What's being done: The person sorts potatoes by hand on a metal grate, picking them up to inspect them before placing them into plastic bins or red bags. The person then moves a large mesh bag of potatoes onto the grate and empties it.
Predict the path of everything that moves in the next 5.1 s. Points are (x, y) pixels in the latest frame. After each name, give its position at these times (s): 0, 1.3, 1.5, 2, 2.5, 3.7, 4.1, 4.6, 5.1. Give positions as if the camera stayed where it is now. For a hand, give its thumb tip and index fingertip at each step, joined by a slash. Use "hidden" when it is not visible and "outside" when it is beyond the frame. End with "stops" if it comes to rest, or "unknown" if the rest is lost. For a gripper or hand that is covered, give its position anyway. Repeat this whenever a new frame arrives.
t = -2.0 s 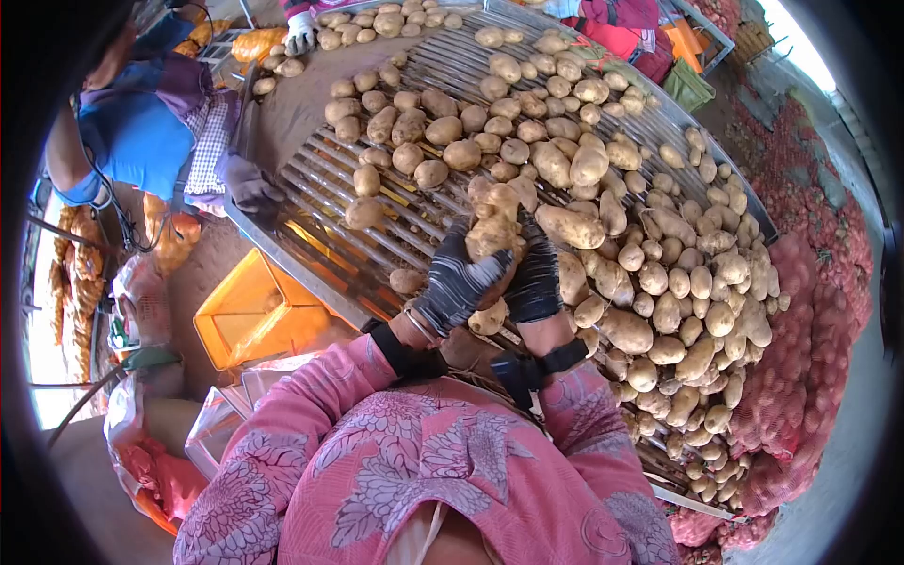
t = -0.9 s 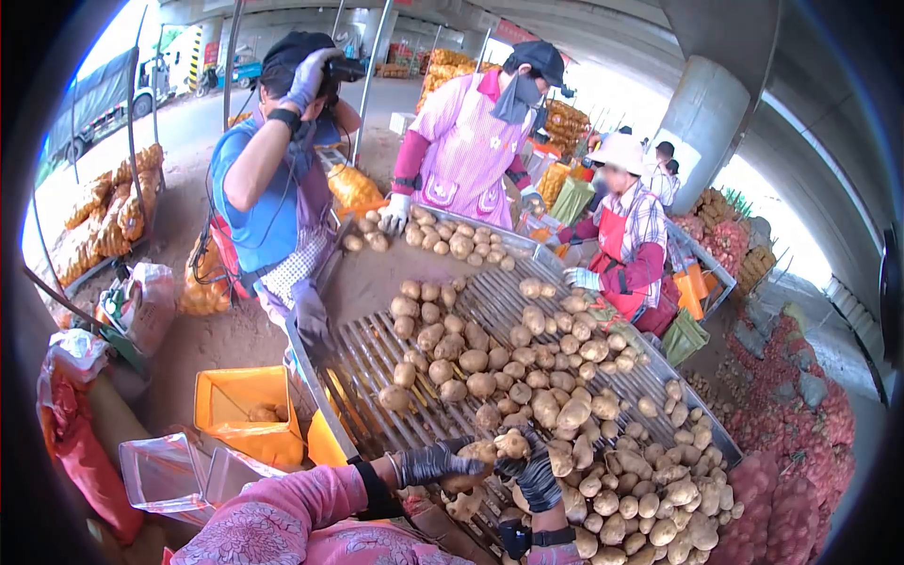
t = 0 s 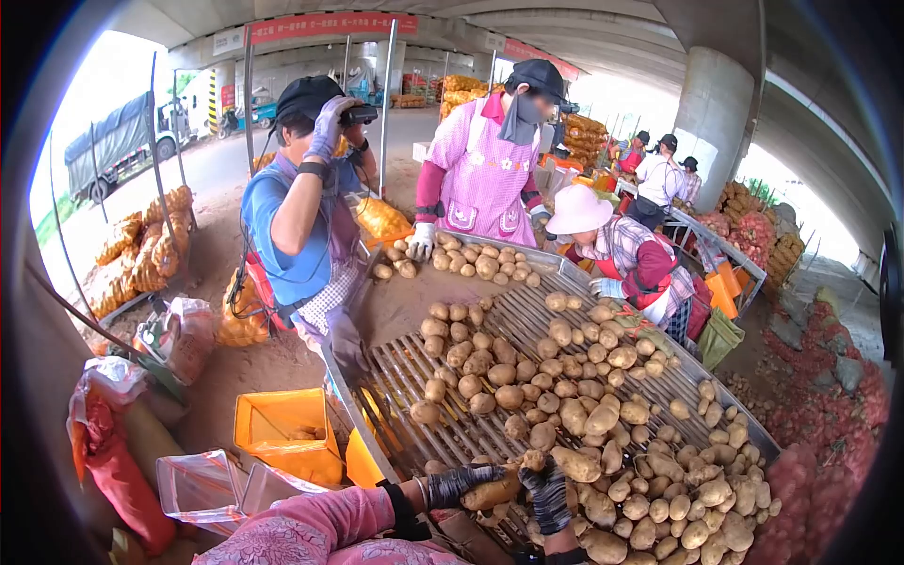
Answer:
large knobby potato: (500, 486) (372, 485) (337, 486) (267, 485) (248, 490) hidden hidden hidden hidden
handful of small potato pieces: hidden (398, 491) (363, 494) (290, 493) (268, 494) (274, 440) (273, 464) (242, 527) hidden
left hand: (498, 476)/(509, 479) (349, 472)/(386, 467) (328, 481)/(347, 468) (247, 479)/(274, 470) (226, 483)/(250, 475) (259, 443)/(267, 425) (255, 456)/(272, 455) (227, 519)/(236, 519) outside
right hand: (518, 469)/(527, 455) (449, 482)/(446, 470) (531, 491)/(545, 472) (587, 502)/(601, 480) stops

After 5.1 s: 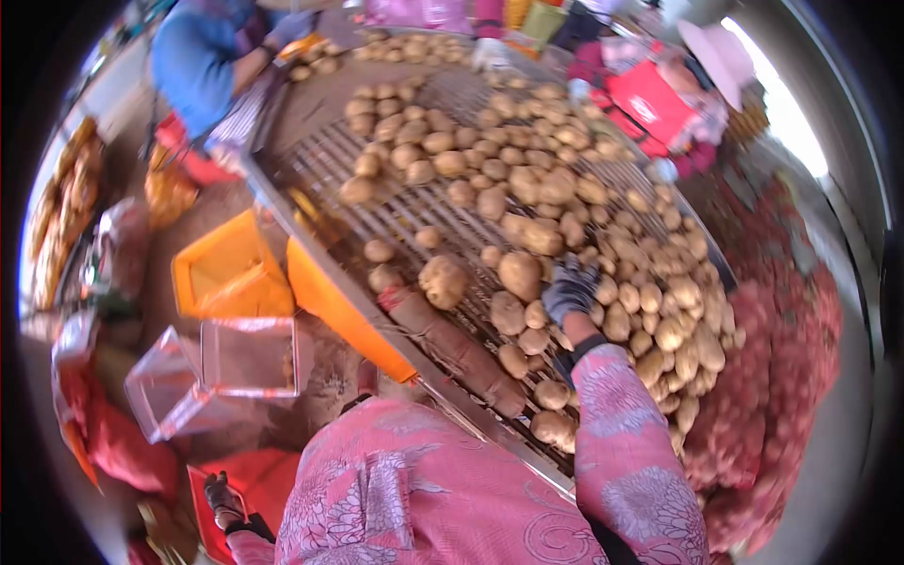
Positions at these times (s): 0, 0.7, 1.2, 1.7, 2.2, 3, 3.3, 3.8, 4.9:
large long dirt-stained potato: hidden hidden hidden (709, 338) (610, 269) (364, 247) (337, 298) (321, 405) (322, 368)
left hand: (223, 475)/(215, 468) (397, 312)/(404, 279) (408, 318)/(406, 286) (435, 282)/(446, 252) (509, 274)/(515, 260) (335, 253)/(352, 211) (309, 314)/(317, 255) (296, 435)/(300, 380) (337, 405)/(268, 357)
right hand: (550, 285)/(561, 258) (694, 390)/(707, 386) (708, 347)/(713, 342) (699, 361)/(724, 347) (601, 306)/(599, 278) (388, 281)/(379, 242) (369, 332)/(351, 283) (360, 426)/(330, 389) (365, 376)/(321, 353)

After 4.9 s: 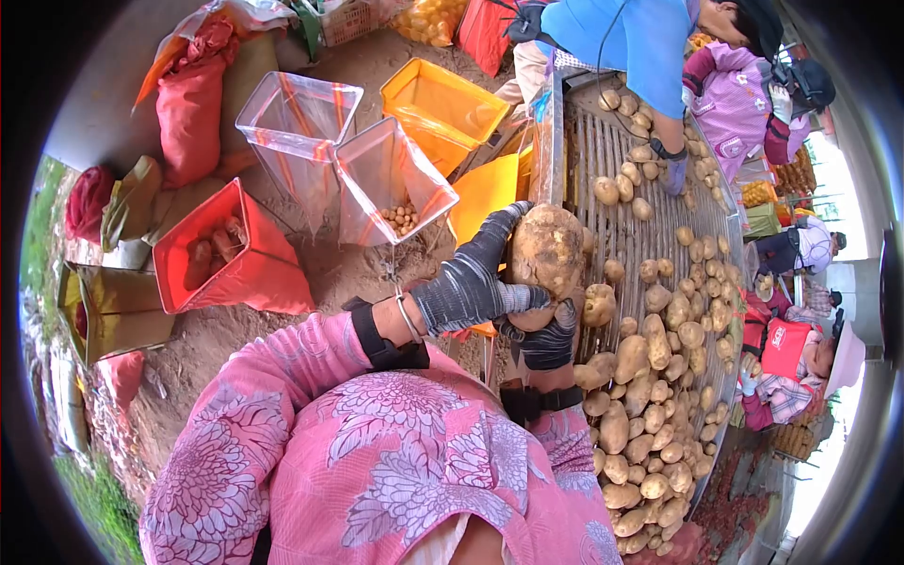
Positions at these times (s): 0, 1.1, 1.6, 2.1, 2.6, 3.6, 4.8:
large long dirt-stained potato: (545, 261) (634, 344) (655, 335) (654, 342) (657, 366) (693, 322) (671, 302)
left hand: (543, 296)/(530, 208) (566, 291)/(574, 277) (629, 312)/(642, 313) (627, 330)/(638, 334) (616, 331)/(628, 335) (691, 327)/(702, 285) (679, 284)/(687, 262)
right hand: (565, 302)/(526, 250) (635, 360)/(636, 348) (642, 344)/(664, 345) (639, 366)/(668, 342) (648, 395)/(670, 359) (694, 359)/(684, 323) (670, 337)/(648, 299)

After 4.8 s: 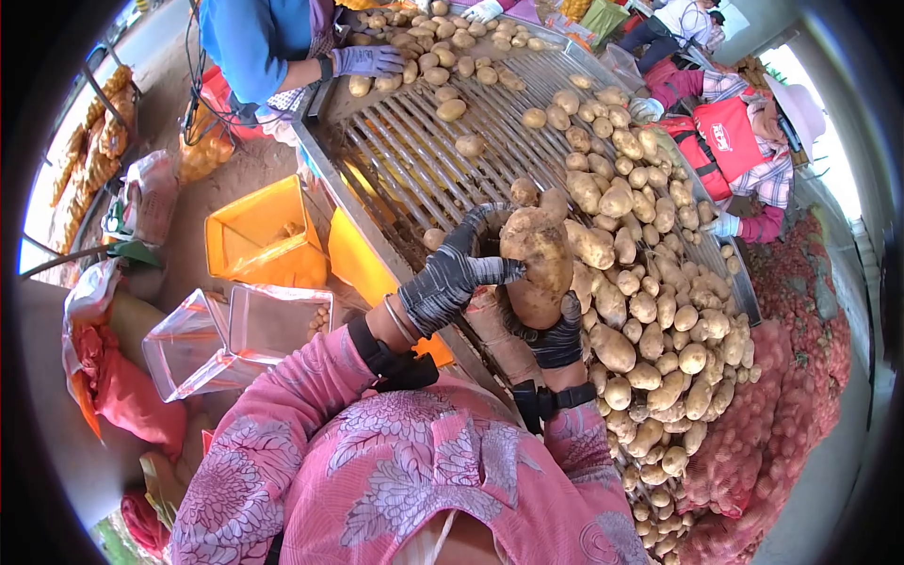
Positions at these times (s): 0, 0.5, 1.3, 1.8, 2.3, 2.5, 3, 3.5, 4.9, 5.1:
large long dirt-stained potato: (537, 266) (500, 268) (499, 298) (480, 311) (335, 326) (293, 333) (245, 346) (205, 418) (245, 322) (250, 293)
left hand: (519, 263)/(518, 213) (469, 245)/(498, 212) (477, 281)/(491, 245) (432, 321)/(450, 255) (300, 350)/(287, 279) (260, 358)/(247, 291) (228, 386)/(206, 324) (184, 424)/(198, 396) (225, 309)/(247, 299) (227, 281)/(250, 274)
right hand: (564, 299)/(524, 261) (530, 305)/(507, 249) (525, 336)/(508, 268) (517, 328)/(475, 281) (377, 343)/(351, 308) (331, 344)/(312, 317) (278, 333)/(263, 330) (249, 410)/(233, 377) (463, 370)/(484, 316) (459, 365)/(479, 316)

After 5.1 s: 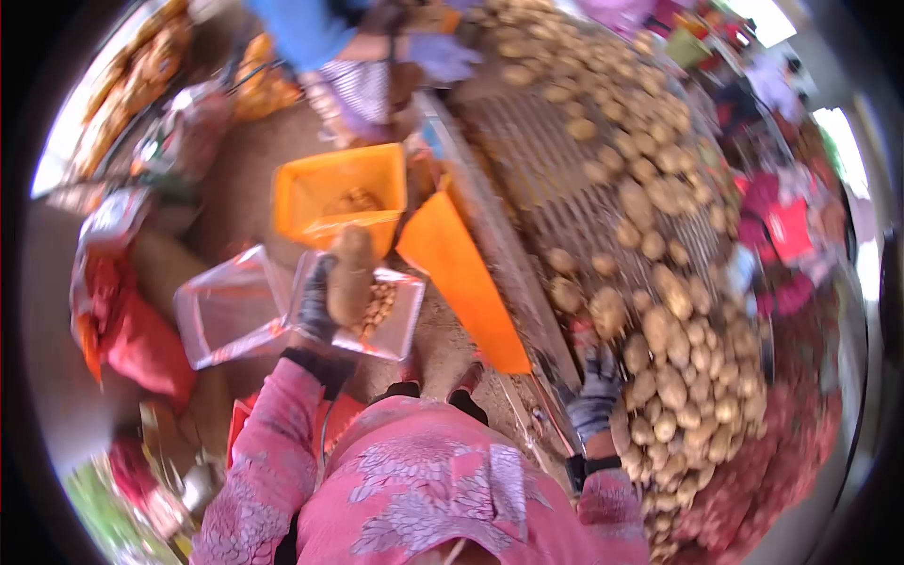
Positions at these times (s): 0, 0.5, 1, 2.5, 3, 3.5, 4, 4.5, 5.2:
small dark rotten potato: hidden (677, 442) (677, 442) (677, 442) (677, 442) (677, 442) (677, 437) (702, 421) (330, 430)
left hand: (324, 256)/(350, 251) (381, 198)/(392, 191) (586, 360)/(607, 344) (390, 358)/(406, 344) (252, 414)/(264, 399) (607, 378)/(629, 368) (594, 389)/(613, 376) (649, 389)/(651, 380) (307, 421)/(316, 414)
right hand: (558, 385)/(590, 345) (566, 391)/(596, 355) (683, 387)/(693, 375) (656, 318)/(662, 302) (642, 344)/(655, 322) (656, 462)/(668, 455) (668, 436)/(684, 439) (704, 430)/(702, 406) (615, 353)/(621, 336)

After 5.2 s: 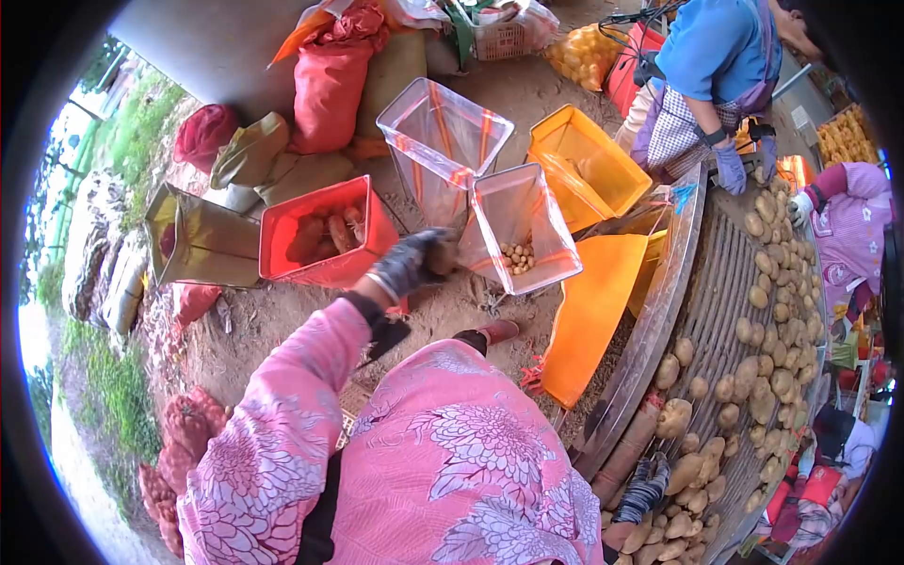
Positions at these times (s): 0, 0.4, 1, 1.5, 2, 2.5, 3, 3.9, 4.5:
large potato with lumpy knobs: hidden hidden hidden hidden (706, 478) (722, 481) (698, 387) (708, 346) (716, 346)
large oval brown potato: (639, 530) (639, 530) (639, 530) (639, 530) (639, 530) (639, 530) (639, 530) (679, 470) (704, 461)
left hand: (436, 231)/(445, 236) (500, 225)/(504, 207) (644, 434)/(670, 439) (645, 441)/(673, 442) (644, 435)/(672, 434) (701, 484)/(703, 472) (722, 372)/(709, 392) (722, 340)/(717, 348) (730, 333)/(724, 349)
right hand: (647, 455)/(661, 449) (630, 483)/(657, 487) outside outside (690, 485)/(707, 483) (688, 502)/(722, 497) (598, 523)/(640, 531) (682, 480)/(703, 473) (724, 476)/(724, 464)

